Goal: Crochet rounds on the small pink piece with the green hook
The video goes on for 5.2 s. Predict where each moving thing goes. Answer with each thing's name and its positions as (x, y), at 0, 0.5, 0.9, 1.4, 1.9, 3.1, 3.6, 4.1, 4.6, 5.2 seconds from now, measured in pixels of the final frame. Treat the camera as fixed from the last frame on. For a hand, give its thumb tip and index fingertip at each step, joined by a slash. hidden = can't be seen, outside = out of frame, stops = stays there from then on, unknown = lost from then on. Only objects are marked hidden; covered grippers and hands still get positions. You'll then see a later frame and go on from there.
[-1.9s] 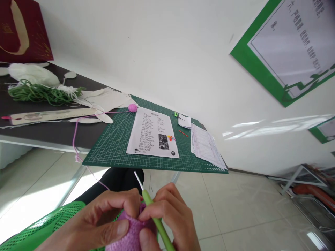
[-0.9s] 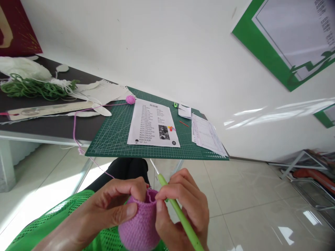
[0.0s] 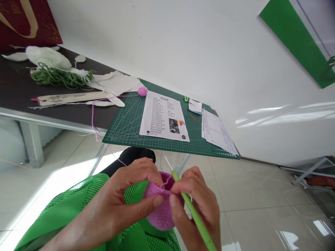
pink crocheted piece: (161, 204) (161, 218) (160, 222) (164, 225) (172, 226) (171, 225) (167, 219) (169, 218) (171, 212) (167, 203)
green crochet hook: (191, 206) (189, 196) (194, 196) (201, 198) (214, 188) (233, 174) (221, 188) (197, 212) (197, 207) (188, 207)
left hand: (164, 195)/(162, 199) (167, 201)/(163, 214) (165, 207)/(159, 219) (168, 220)/(165, 229) (172, 233)/(163, 234) (170, 220)/(165, 225) (170, 198)/(162, 217) (170, 193)/(172, 210) (172, 196)/(166, 209) (173, 187)/(165, 207)
right hand: (175, 194)/(173, 203) (167, 201)/(165, 199) (167, 197)/(169, 210) (175, 187)/(173, 201) (191, 174)/(189, 188) (211, 158)/(205, 169) (203, 181)/(198, 183) (184, 206)/(186, 220) (184, 204)/(180, 207) (176, 197)/(170, 199)

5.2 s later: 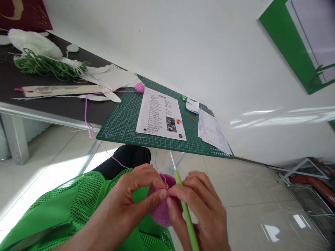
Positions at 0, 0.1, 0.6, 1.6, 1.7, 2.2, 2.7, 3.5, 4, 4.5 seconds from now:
pink crocheted piece: (163, 202) (163, 203) (161, 209) (165, 211) (166, 213) (166, 220) (173, 221) (173, 222) (173, 219) (172, 216)
green crochet hook: (185, 206) (184, 206) (185, 198) (194, 201) (193, 202) (191, 198) (202, 196) (209, 192) (210, 185) (207, 183)
left hand: (170, 186)/(162, 206) (170, 188)/(162, 208) (169, 191)/(161, 210) (168, 195)/(166, 204) (169, 198)/(165, 207) (170, 203)/(166, 218) (175, 216)/(173, 220) (175, 221)/(169, 227) (173, 217)/(168, 224) (173, 217)/(166, 222)
right hand: (173, 196)/(167, 198) (173, 195)/(167, 199) (171, 195)/(167, 202) (174, 194)/(174, 204) (176, 195)/(173, 206) (172, 205)/(174, 205) (180, 189)/(182, 200) (187, 178)/(189, 189) (191, 169)/(190, 180) (189, 168)/(189, 180)

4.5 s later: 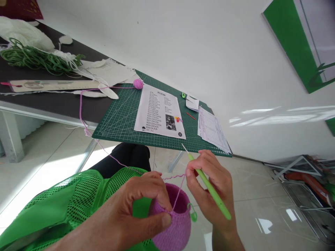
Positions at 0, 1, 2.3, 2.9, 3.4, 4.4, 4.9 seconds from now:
pink crocheted piece: (172, 219) (165, 203) (166, 206) (168, 212) (167, 222) (176, 217) (176, 218)
green crochet hook: (208, 184) (191, 211) (195, 207) (203, 205) (201, 202) (205, 197) (205, 200)
left hand: (172, 219)/(165, 225) (172, 199)/(168, 218) (174, 194)/(170, 215) (173, 197)/(164, 214) (174, 193)/(171, 208) (175, 196)/(175, 200) (175, 194)/(168, 206)
right hand: (190, 169)/(190, 181) (181, 200)/(174, 205) (180, 203)/(177, 201) (185, 196)/(182, 206) (188, 209)/(183, 206) (192, 207)/(194, 200) (191, 211)/(195, 202)

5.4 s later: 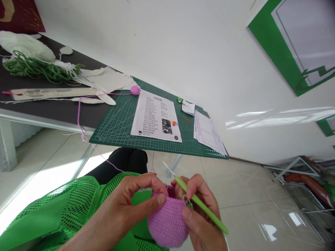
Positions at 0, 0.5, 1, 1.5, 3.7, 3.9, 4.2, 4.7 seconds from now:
pink crocheted piece: (168, 218) (165, 219) (165, 218) (167, 214) (161, 211) stops
green crochet hook: (197, 199) (197, 202) (197, 201) (198, 200) (199, 224) (198, 224) (199, 225) (200, 228)
left hand: (167, 194)/(160, 207) (165, 194)/(161, 202) (165, 195)/(160, 205) (166, 196)/(162, 206) (166, 199)/(164, 208) (166, 200)/(163, 209) (166, 201)/(162, 215) (166, 200)/(162, 213)
right hand: (186, 210)/(188, 201) (185, 226)/(185, 204) (182, 208)/(184, 201) (183, 202)/(189, 199) (192, 211)/(185, 228) (190, 208)/(186, 228) (187, 207)/(188, 232) (192, 210)/(187, 232)

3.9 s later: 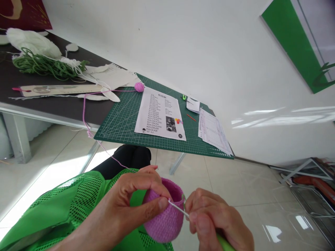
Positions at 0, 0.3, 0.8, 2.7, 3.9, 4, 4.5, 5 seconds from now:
pink crocheted piece: (164, 212) (163, 211) (163, 213) (158, 205) (157, 208) (157, 209) (159, 213) (164, 241)
green crochet hook: (204, 229) (205, 230) (206, 233) hidden (194, 230) (194, 230) (194, 236) (200, 235)
left hand: (170, 200)/(167, 209) (169, 202)/(165, 215) (169, 201)/(165, 213) (181, 188)/(186, 187) (171, 197)/(173, 196) (170, 198)/(172, 197) (173, 205)/(173, 209) (181, 235)/(180, 237)

